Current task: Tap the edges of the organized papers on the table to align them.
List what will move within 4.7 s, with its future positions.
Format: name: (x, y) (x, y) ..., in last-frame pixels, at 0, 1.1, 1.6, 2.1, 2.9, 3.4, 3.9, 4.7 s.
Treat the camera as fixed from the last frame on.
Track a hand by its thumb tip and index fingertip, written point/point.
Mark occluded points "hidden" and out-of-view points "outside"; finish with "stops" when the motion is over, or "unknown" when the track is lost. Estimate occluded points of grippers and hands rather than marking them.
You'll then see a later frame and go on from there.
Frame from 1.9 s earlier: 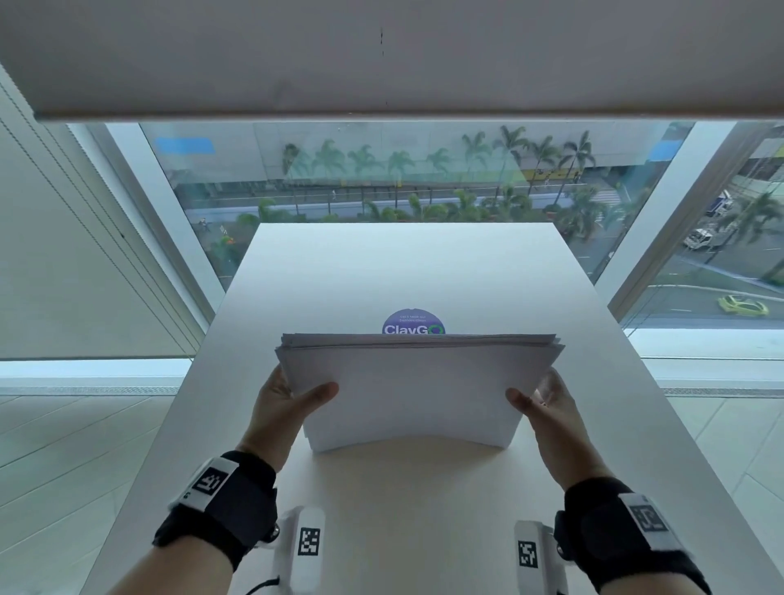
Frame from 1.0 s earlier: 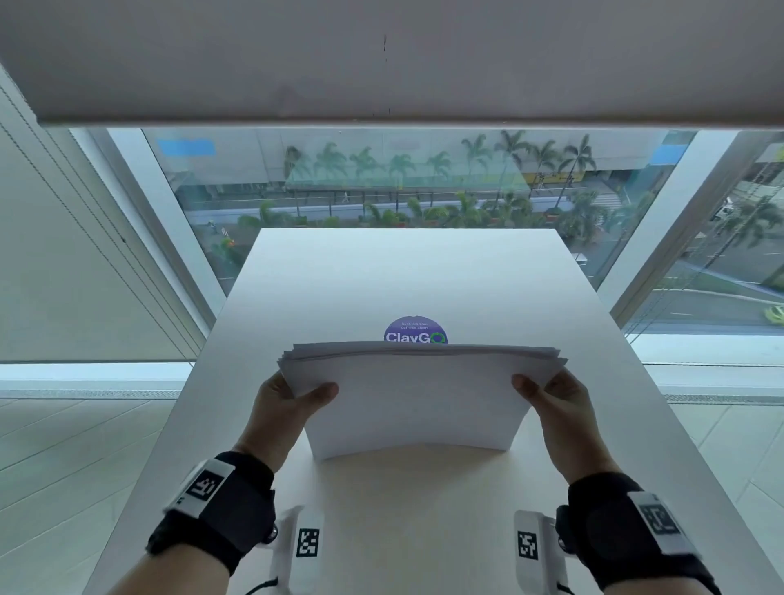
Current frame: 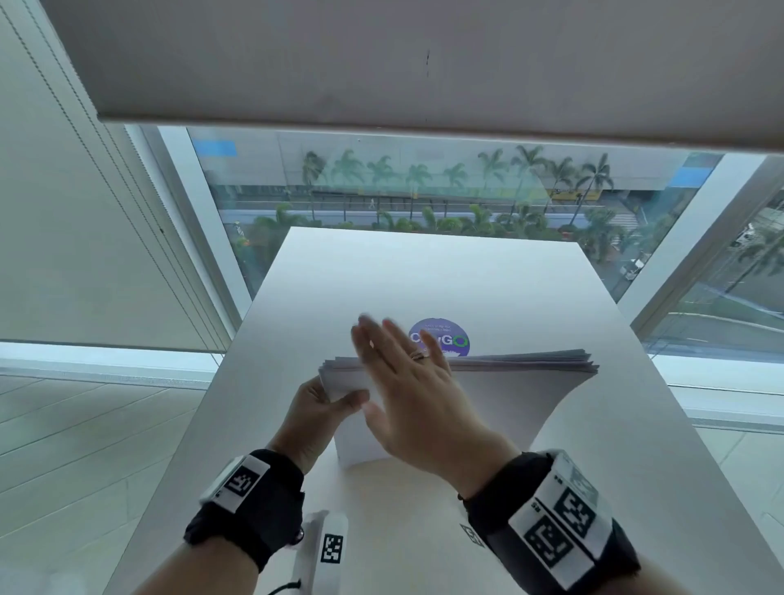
stack of white paper: (456, 399) (442, 410) (447, 407) (451, 405) (430, 400) (456, 419) (446, 411) (447, 423)
left hand: (373, 394)/(374, 380) (369, 395)/(371, 379) (357, 379)/(368, 369) (427, 346)/(422, 316) (550, 418)/(588, 352) (447, 432)/(423, 333) (347, 380)/(293, 318) (374, 412)/(364, 389)
right hand: (370, 401)/(357, 327) (520, 382)/(521, 374) (535, 405)/(534, 392) (531, 409)/(532, 395) (533, 407)/(527, 390) (531, 411)/(535, 408) (537, 415)/(537, 401) (531, 424)/(539, 403)

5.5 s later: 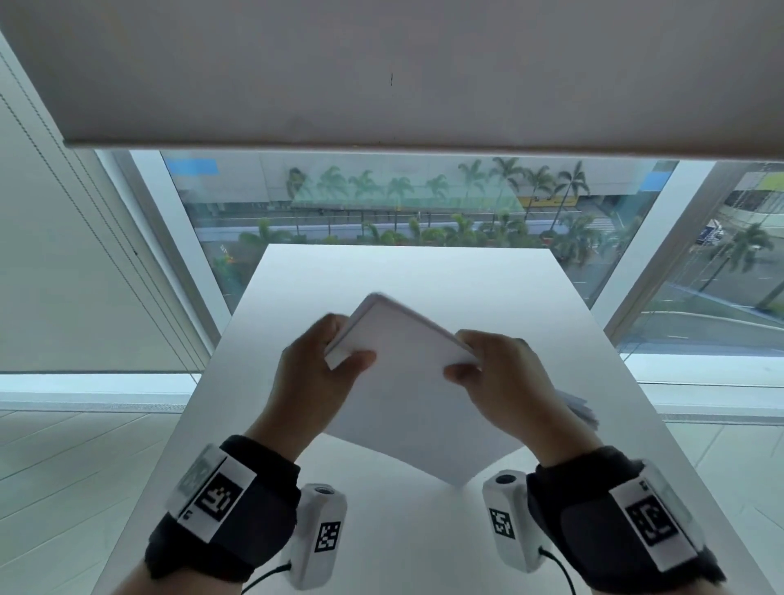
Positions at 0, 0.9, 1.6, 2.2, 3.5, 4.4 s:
left hand: (377, 352)/(367, 338) (362, 381)/(362, 361) (355, 385)/(362, 366) (358, 385)/(365, 367) (356, 388)/(363, 372) (360, 380)/(357, 363)
right hand: (448, 365)/(450, 366) (475, 381)/(482, 353) (483, 366)/(491, 300) (370, 384)/(359, 305) (526, 350)/(569, 279) (484, 398)/(473, 381)

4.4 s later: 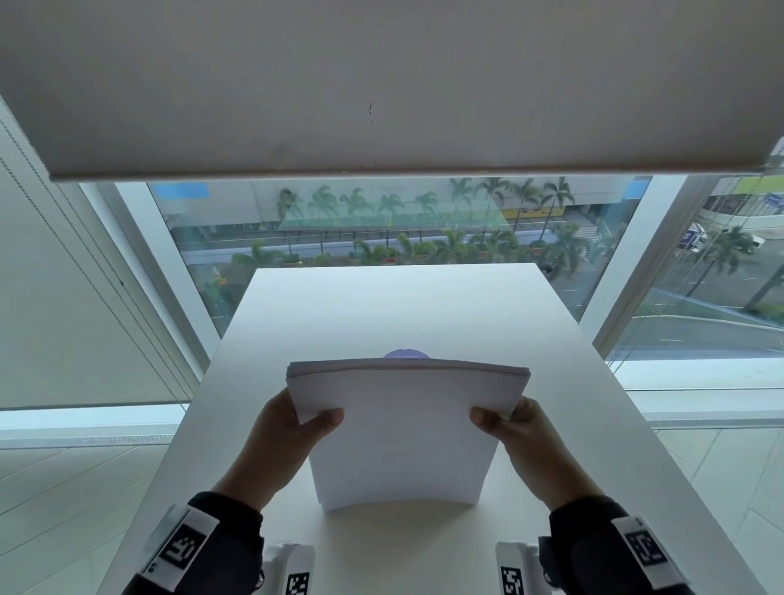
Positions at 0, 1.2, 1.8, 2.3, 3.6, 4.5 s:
left hand: (346, 411)/(342, 393) (345, 401)/(299, 310) (354, 430)/(357, 401) (347, 423)/(356, 402) (360, 440)/(358, 405) (350, 437)/(351, 400)
right hand: (470, 425)/(460, 407) (484, 423)/(462, 401) (494, 381)/(496, 372) (378, 438)/(386, 353) (518, 406)/(564, 339) (470, 416)/(475, 358)

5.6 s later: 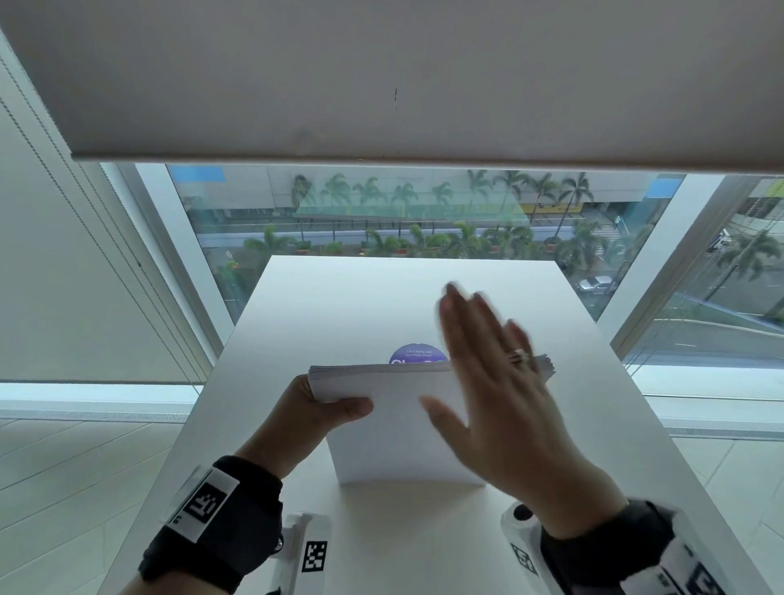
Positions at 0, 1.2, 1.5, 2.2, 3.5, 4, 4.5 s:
stack of white paper: (415, 421) (420, 412) (420, 412) (425, 410) (428, 402) (422, 403) (412, 423)
left hand: (371, 408)/(378, 381) (364, 402)/(362, 375) (359, 402)/(363, 382) (368, 399)/(373, 386) (342, 395)/(340, 378) (339, 407)/(333, 387) (313, 389)/(319, 392)
right hand: (429, 393)/(445, 299) (487, 393)/(489, 376) (486, 401)/(480, 385) (505, 368)/(499, 355) (525, 394)/(516, 381) (515, 418)/(504, 401) (505, 412)/(510, 392)

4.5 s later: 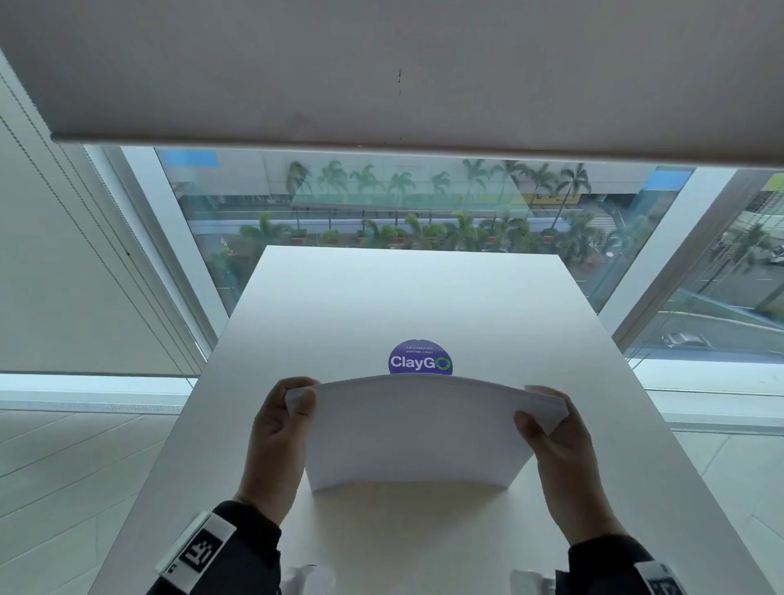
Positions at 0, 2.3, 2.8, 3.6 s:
stack of white paper: (418, 429) (415, 376) stops
left hand: (312, 394)/(319, 397) (346, 402)/(342, 396) (350, 405)/(333, 381) (336, 420)/(338, 414)
right hand: (514, 416)/(520, 397) (489, 413)/(498, 402) (496, 415)/(499, 408) (502, 418)/(491, 412)

